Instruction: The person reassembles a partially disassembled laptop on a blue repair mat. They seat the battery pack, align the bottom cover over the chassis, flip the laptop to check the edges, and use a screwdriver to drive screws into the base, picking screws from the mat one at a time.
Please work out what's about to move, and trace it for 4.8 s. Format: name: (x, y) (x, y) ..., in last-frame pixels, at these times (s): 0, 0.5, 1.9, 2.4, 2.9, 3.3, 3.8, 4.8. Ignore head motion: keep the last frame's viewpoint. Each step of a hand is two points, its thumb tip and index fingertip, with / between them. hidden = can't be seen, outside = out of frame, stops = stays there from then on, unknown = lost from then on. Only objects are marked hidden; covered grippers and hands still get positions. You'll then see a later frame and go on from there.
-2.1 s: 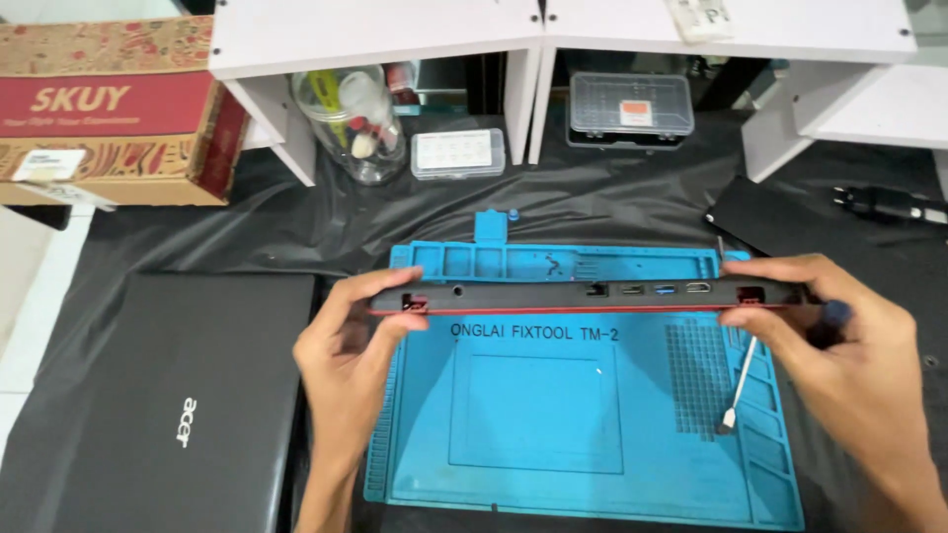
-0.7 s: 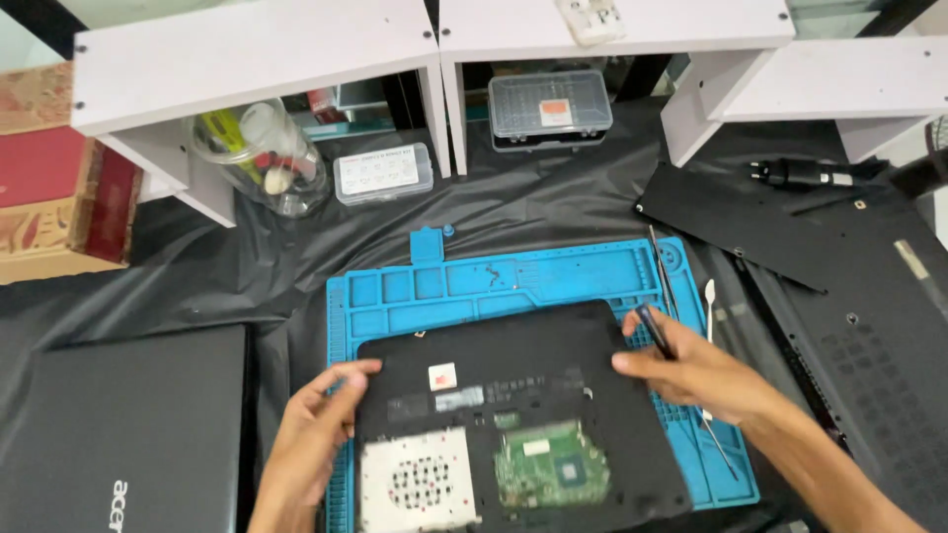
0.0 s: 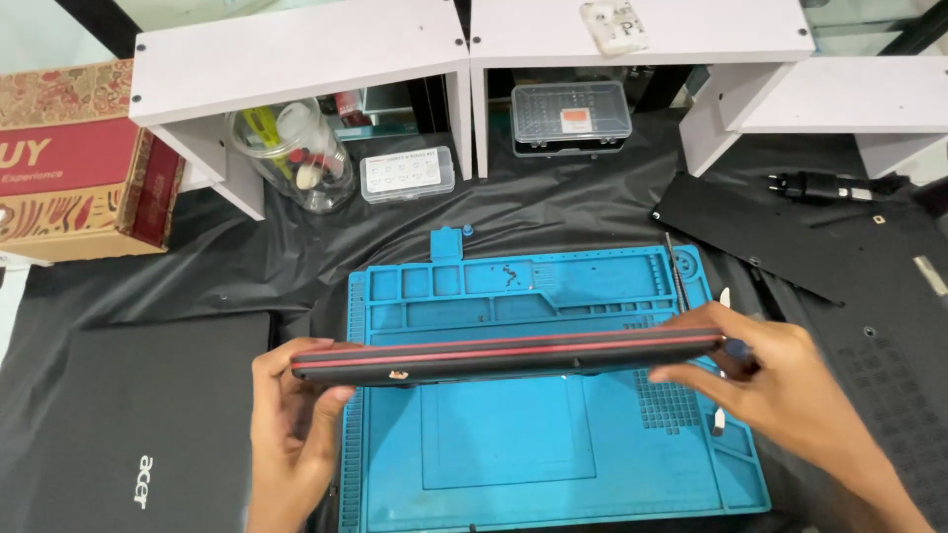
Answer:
small black laptop with red trim: (507, 357) (510, 361) (515, 398) (521, 398) (512, 377) stops
black and blue screwdriver: (736, 352) (765, 384) (663, 360) (638, 349) (629, 259) (609, 237) (633, 239) (642, 223)
blue silicone repair mat: (548, 391) (548, 391) (548, 391) (548, 391) (540, 384) (534, 398) (530, 389) (534, 362)
left hand: (348, 383)/(318, 343) (510, 389)/(462, 333) (401, 397)/(385, 377) (417, 388)/(392, 372) (361, 290)/(377, 264) (384, 282)/(377, 268) (375, 274)/(375, 262) (385, 256)/(384, 241)
right hand: (670, 382)/(684, 343) (676, 384)/(682, 337) (624, 365)/(649, 363) (619, 352)/(646, 340) (617, 262)/(621, 244) (617, 266)/(621, 249) (627, 265)/(626, 233) (620, 240)/(624, 221)

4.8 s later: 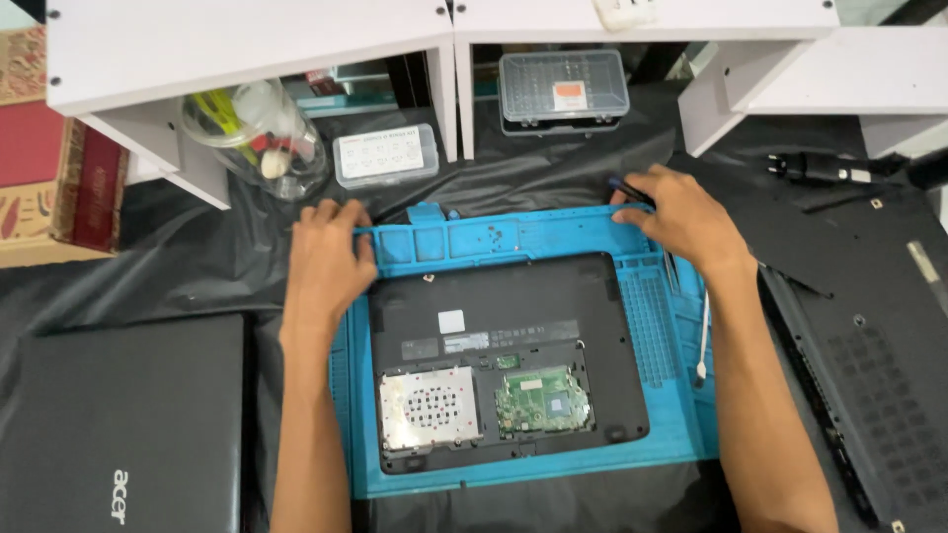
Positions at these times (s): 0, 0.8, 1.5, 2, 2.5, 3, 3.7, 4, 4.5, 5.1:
black and blue screwdriver: (640, 197) (638, 195) (676, 163) (628, 164) (570, 181) (577, 173) (612, 174) (609, 198) (442, 271) (399, 233)
tiny black screw: hidden hidden hidden hidden hidden (490, 228) (489, 231) (488, 263) (399, 322) (376, 292)
left hand: (361, 240)/(360, 223) (446, 201)/(440, 186) (499, 162)/(500, 160) (450, 233)/(451, 218) (470, 243)/(477, 229) (480, 243)/(484, 224) (488, 238)/(491, 235) (438, 243)/(427, 186) (311, 308)/(336, 297) (341, 311)/(346, 285)
right hand: (616, 216)/(620, 195) (619, 210)/(627, 174) (652, 170)/(662, 161) (647, 153)/(664, 129) (586, 170)/(596, 149) (601, 167)/(609, 141) (645, 162)/(668, 146) (640, 195)/(746, 115) (466, 266)/(501, 228) (415, 223)/(430, 167)

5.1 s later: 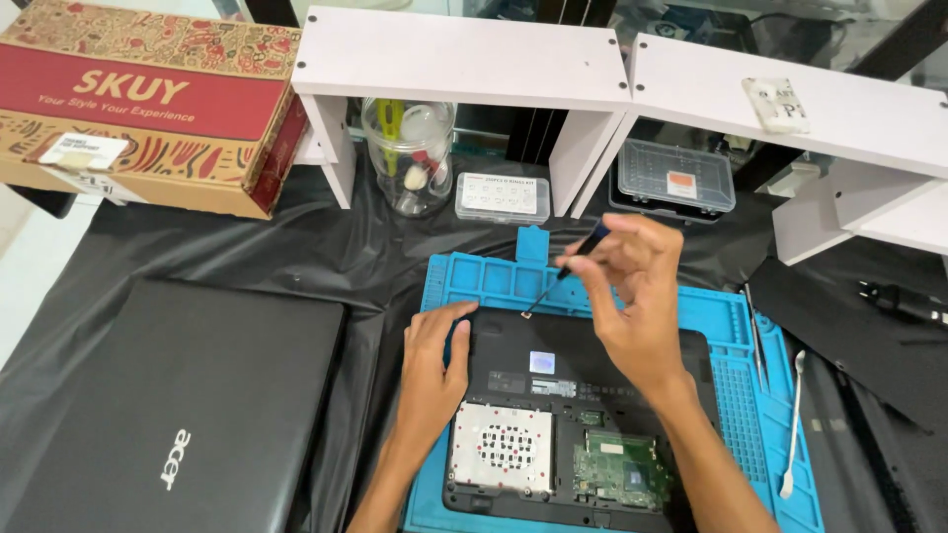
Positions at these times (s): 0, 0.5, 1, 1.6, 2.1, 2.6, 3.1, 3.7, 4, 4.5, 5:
black and blue screwdriver: (570, 265) (567, 261) (568, 265) (567, 281) (566, 270) (602, 242) (742, 391) (723, 384) stops
black plastic cover panel: (852, 341) (852, 341) (852, 341) (852, 341) (852, 341) (852, 341) (852, 341) (886, 348) (873, 352) (896, 335) (682, 450)
left hand: (465, 326)/(474, 305) (470, 326)/(477, 307) (452, 325)/(465, 298) (458, 330)/(470, 302) (478, 339)/(488, 313) (485, 340)/(493, 315) (552, 342)/(558, 318) (802, 335)/(841, 299) (774, 347)/(847, 288) (753, 344)/(870, 260) (588, 382)/(704, 372)
right hand: (580, 261)/(615, 216) (573, 265)/(612, 226) (579, 265)/(611, 236) (576, 266)/(602, 243) (562, 274)/(586, 250) (612, 259)/(633, 220) (748, 350)/(766, 309) (777, 406)/(791, 416) (826, 417)/(849, 445) (840, 408)/(874, 415) (730, 435)/(782, 467)

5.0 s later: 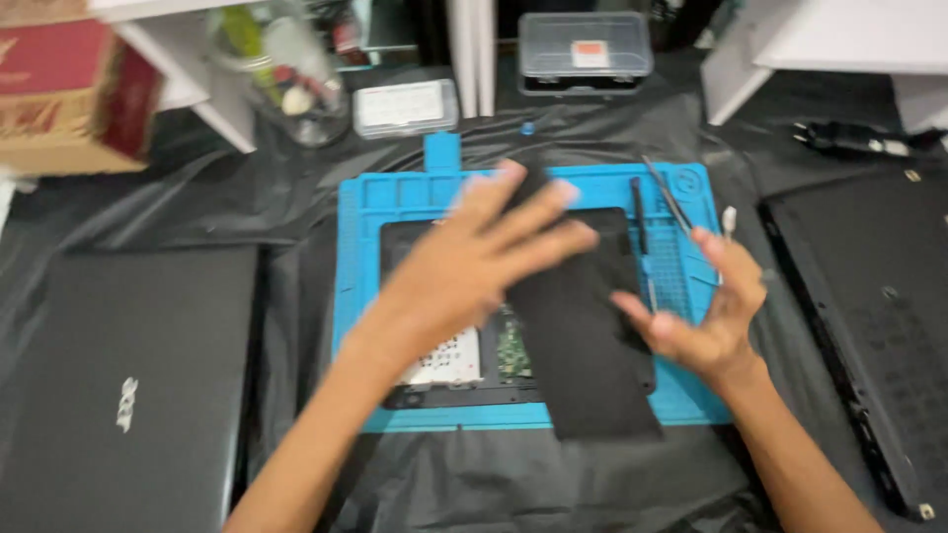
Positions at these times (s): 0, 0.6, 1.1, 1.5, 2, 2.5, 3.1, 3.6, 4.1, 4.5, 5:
black plastic cover panel: (575, 311) (580, 326) (487, 338) (483, 338) (487, 348) (487, 347) (492, 349) (487, 348) (485, 344) (479, 347) (487, 338)
left hand: (485, 267)/(579, 228) (368, 284)/(363, 243) (356, 293)/(356, 265) (378, 321)/(367, 270) (386, 329)/(370, 273) (386, 359)/(370, 274) (390, 394)/(371, 276) (401, 390)/(366, 311) (397, 379)/(377, 310) (532, 409)/(539, 356) (561, 362)/(590, 307)
right hand: (638, 291)/(673, 307) (608, 340)/(593, 334) (517, 385)/(475, 347) (510, 384)/(470, 345) (522, 403)/(471, 354) (486, 420)/(469, 356) (490, 418)/(474, 356) (494, 429)/(440, 381) (494, 421)/(473, 362) (558, 423)/(574, 362) (562, 422)/(582, 363)

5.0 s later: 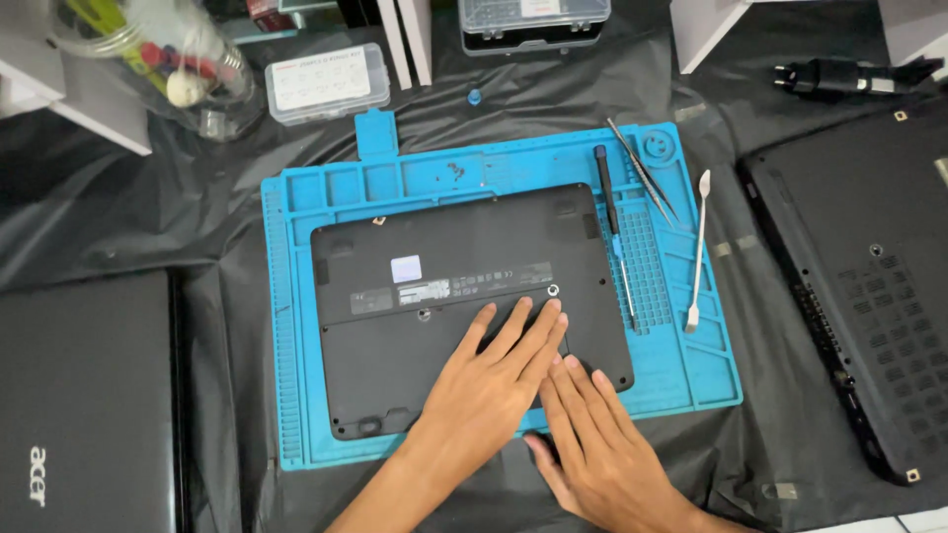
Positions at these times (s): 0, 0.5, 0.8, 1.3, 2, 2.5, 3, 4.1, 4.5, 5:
small black laptop with red trim: (468, 308) (468, 308) (468, 308) (468, 308) (468, 308) (475, 318) (475, 316) (476, 322) (480, 329) (480, 319)
black and blue screwdriver: (616, 235) (616, 235) (616, 235) (616, 235) (616, 235) (616, 235) (616, 235) (616, 235) (616, 235) (616, 211)
black plastic cover panel: (447, 358) (443, 367) (436, 370) (436, 365) (484, 258) stops
left hand: (528, 380)/(556, 317) (482, 391)/(519, 338) (477, 404)/(512, 340) (445, 394)/(484, 339) (504, 463)/(502, 434) (475, 449)/(487, 409) (467, 433)/(482, 415) (436, 181)/(433, 196) (481, 208)/(470, 224) (494, 216)/(461, 217)
right hand: (536, 440)/(551, 377) (536, 445)/(540, 389) (535, 448)/(536, 395) (530, 443)/(511, 390) (428, 180)/(444, 165) (433, 207)/(468, 203) (407, 257)/(488, 208) (746, 54)/(682, 103) (596, 178)/(623, 184) (593, 167)/(619, 168)

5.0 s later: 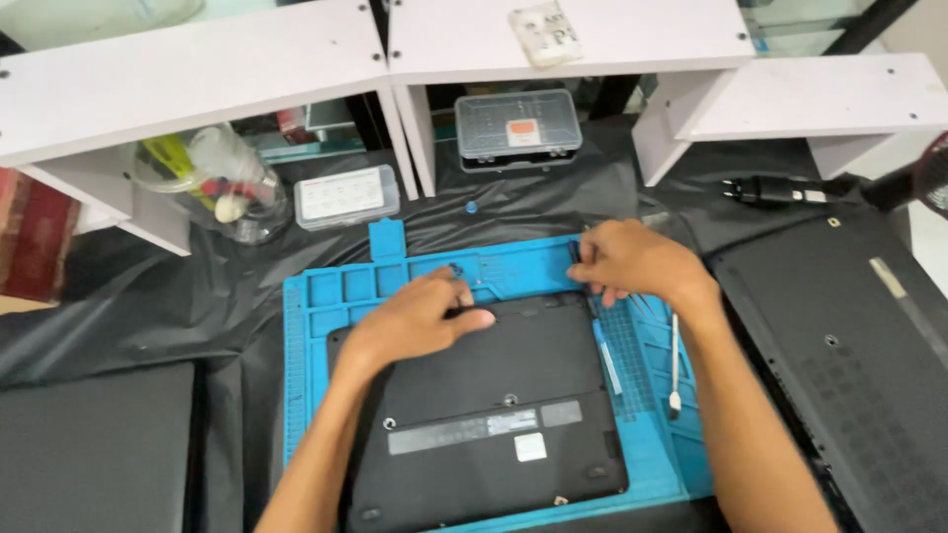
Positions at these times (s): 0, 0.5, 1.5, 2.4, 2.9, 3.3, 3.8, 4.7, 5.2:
black and blue screwdriver: (595, 314) (541, 172) (548, 170) (537, 181) (545, 178) (540, 177) (537, 178) (533, 175) (528, 177)
tiny black screw: hidden hidden hidden hidden hidden hidden hidden (450, 276) (470, 262)
left hand: (487, 320)/(458, 318) (442, 286)/(449, 283) (440, 275)/(442, 263) (437, 277)/(441, 268) (439, 277)/(446, 268) (445, 278)/(443, 276) (441, 281)/(438, 268) (446, 276)/(440, 266) (467, 270)/(461, 257)
right hand: (574, 275)/(597, 275) (598, 152)/(609, 133) (603, 161)/(614, 143) (599, 164)/(609, 145) (606, 163)/(617, 146) (602, 165)/(613, 145) (605, 166)/(620, 148) (603, 170)/(620, 156) (610, 171)/(626, 157)

